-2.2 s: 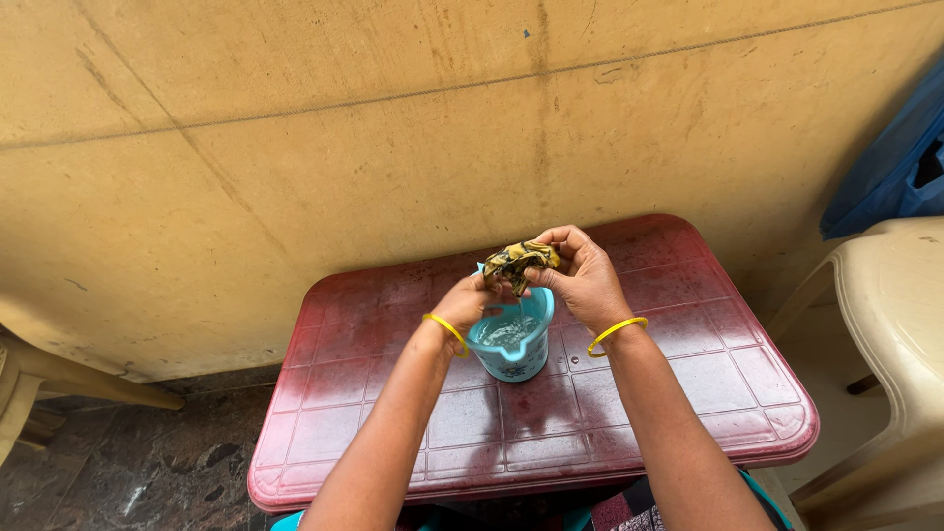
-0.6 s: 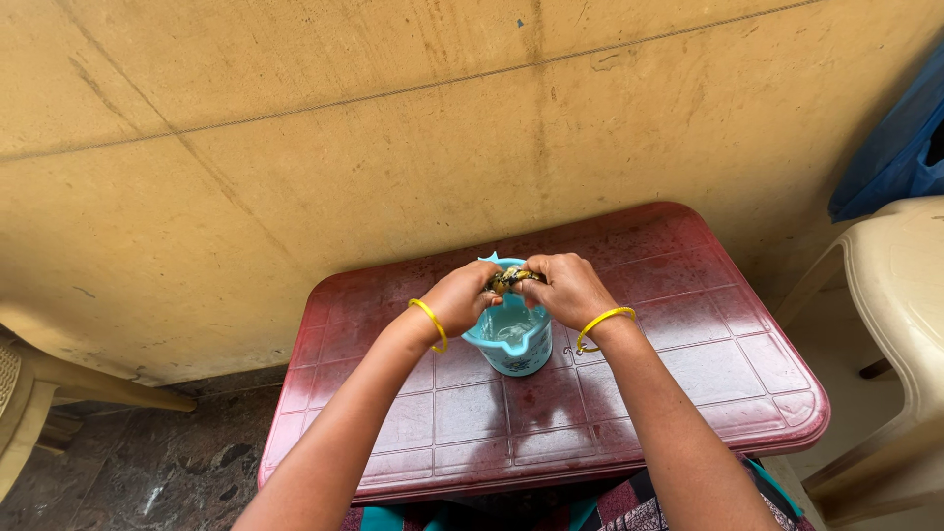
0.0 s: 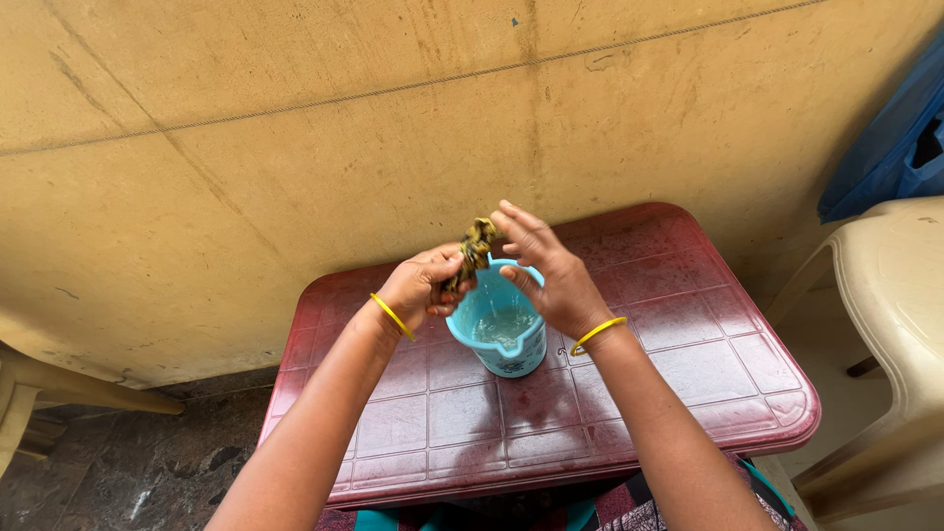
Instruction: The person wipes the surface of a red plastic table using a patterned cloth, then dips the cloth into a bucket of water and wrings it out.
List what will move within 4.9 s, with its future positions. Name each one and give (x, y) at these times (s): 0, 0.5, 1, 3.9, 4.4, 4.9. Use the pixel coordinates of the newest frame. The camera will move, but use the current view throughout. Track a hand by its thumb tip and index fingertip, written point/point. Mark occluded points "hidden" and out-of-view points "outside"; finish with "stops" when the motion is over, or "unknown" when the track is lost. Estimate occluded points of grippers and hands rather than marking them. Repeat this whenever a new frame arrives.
yellow and black patterned cloth: (470, 255) (490, 273) hidden (462, 327) (476, 335) (467, 335)
left hand: (461, 256)/(478, 260) (492, 278)/(501, 290) (498, 273)/(485, 261) (461, 350)/(463, 332) (453, 338)/(458, 335) (446, 329)/(451, 335)
right hand: (496, 274)/(495, 217) (491, 252)/(507, 266) (504, 239)/(503, 268) (858, 240)/(867, 235) (490, 336)/(487, 327) (497, 342)/(481, 320)

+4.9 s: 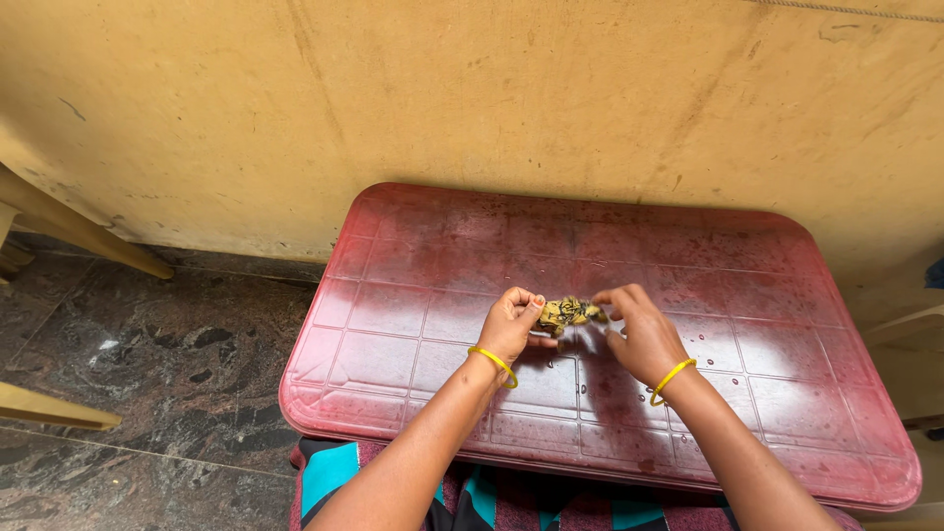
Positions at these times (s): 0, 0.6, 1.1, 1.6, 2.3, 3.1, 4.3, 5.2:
yellow and black patterned cloth: (568, 313) (570, 303) (551, 295) (562, 306) (680, 302) (632, 353) (619, 341) (758, 348)
left hand: (541, 297)/(542, 305) (567, 333)/(558, 306) (511, 287)/(502, 277) (528, 292)/(521, 285) (523, 290)/(521, 284) (504, 299)/(509, 297) (606, 399)/(617, 366) (781, 400)/(775, 386)
right hand: (610, 332)/(598, 302) (581, 322)/(586, 313) (609, 320)/(613, 311) (598, 307)/(603, 305) (731, 265)/(720, 267) (606, 415)/(590, 385) (719, 310)/(718, 298) (831, 318)/(828, 310)

